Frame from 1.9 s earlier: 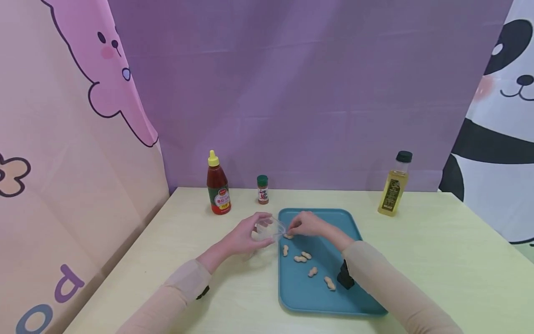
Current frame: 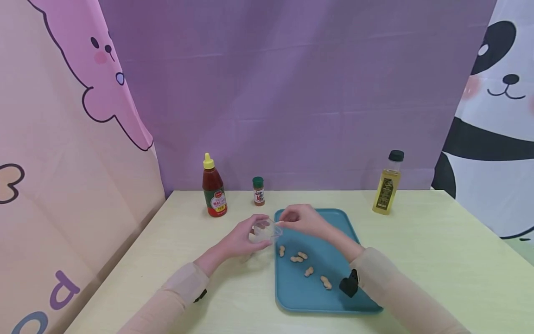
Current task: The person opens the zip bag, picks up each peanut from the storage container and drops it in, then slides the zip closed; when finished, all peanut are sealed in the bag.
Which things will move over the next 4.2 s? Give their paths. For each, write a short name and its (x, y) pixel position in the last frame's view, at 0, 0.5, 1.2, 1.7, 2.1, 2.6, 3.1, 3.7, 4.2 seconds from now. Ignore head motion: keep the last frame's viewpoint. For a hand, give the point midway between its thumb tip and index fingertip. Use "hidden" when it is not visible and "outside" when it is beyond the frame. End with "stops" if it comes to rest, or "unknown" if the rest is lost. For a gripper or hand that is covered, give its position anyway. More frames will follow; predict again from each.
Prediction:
peanut in shell: (326, 282) (326, 282) (326, 282) (326, 282) (326, 282) (324, 282) (324, 281) (325, 279) (313, 255)
right hand: (288, 222) (284, 225) (298, 227) (322, 246) (329, 266) (333, 279) (333, 275) (334, 275) (324, 252)

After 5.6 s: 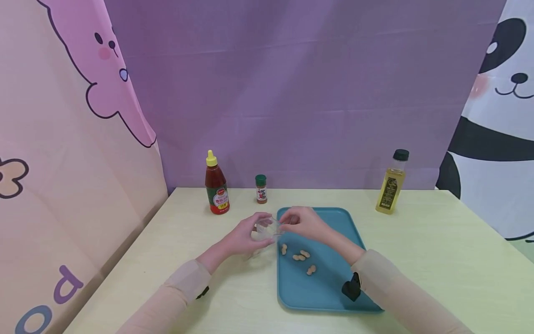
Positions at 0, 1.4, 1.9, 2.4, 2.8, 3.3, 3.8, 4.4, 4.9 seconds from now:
peanut in shell: (311, 270) (311, 270) (311, 270) (311, 270) (311, 270) (310, 271) (310, 275) (314, 270) (304, 244)
right hand: (289, 224) (286, 223) (289, 222) (303, 241) (314, 253) (320, 267) (319, 270) (324, 267) (313, 243)

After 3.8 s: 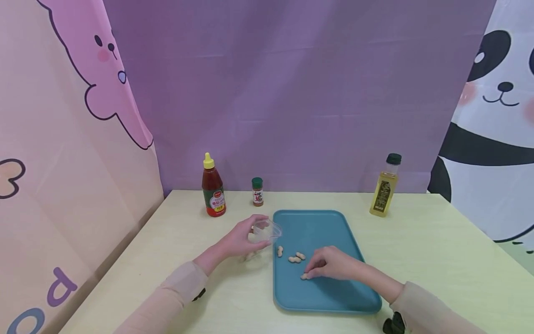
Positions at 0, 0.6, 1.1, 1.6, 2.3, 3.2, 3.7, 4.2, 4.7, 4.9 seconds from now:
peanut in shell: (305, 276) (309, 271) (300, 245) (279, 231) hidden hidden hidden hidden hidden hidden
right hand: (315, 271) (319, 268) (308, 245) (289, 230) (284, 229) (303, 236) (308, 249) stops

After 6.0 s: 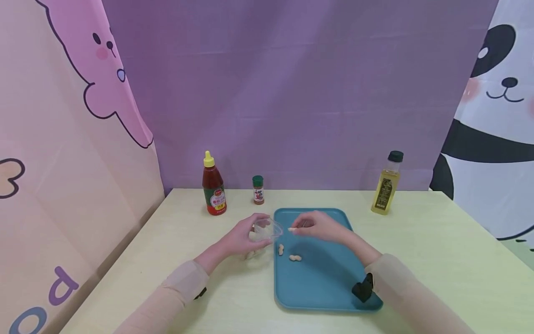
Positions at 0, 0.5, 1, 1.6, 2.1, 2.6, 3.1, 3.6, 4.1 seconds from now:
peanut in shell: (293, 229) (275, 226) hidden hidden hidden hidden hidden hidden hidden
peanut in shell: (295, 258) (295, 258) (295, 258) (295, 258) (295, 258) (294, 257) (296, 254) (297, 248) (291, 232)
right hand: (301, 229) (285, 224) (284, 225) (296, 230) (301, 247) (304, 252) (307, 251) (307, 246) (300, 231)

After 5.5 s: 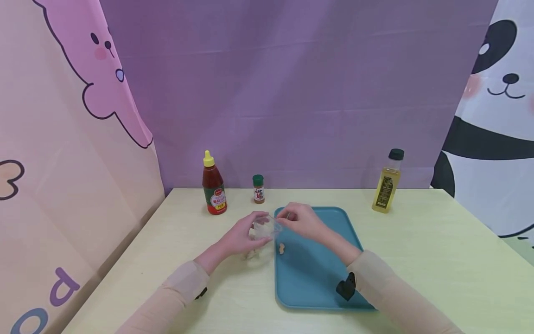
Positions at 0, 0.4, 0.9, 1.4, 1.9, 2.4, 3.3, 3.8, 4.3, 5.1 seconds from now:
peanut in shell: (281, 248) (281, 248) (281, 250) (281, 253) (286, 254) (289, 241) (271, 225) hidden hidden hidden
right hand: (287, 219) (291, 219) (290, 241) (293, 248) (299, 251) (300, 241) (284, 224) (282, 224) (285, 224) (282, 233)

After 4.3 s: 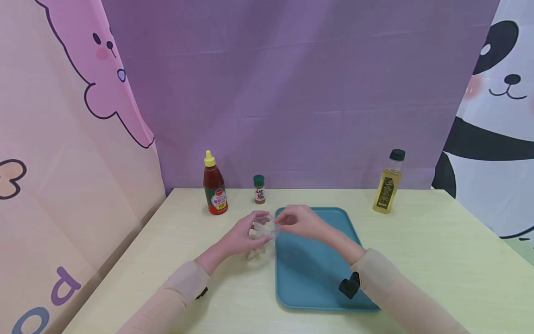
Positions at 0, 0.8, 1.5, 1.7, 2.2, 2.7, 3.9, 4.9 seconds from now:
clear zip bag: (262, 235) (260, 237) (258, 241) (261, 230) (281, 217) (294, 216) (297, 222) (294, 223)
left hand: (281, 222) (274, 213) (265, 211) (261, 206) (272, 197) (288, 197) (296, 201) (289, 199)
right hand: (286, 224) (283, 234) (278, 219) (279, 208) (302, 198) (318, 196) (301, 202) (313, 205)

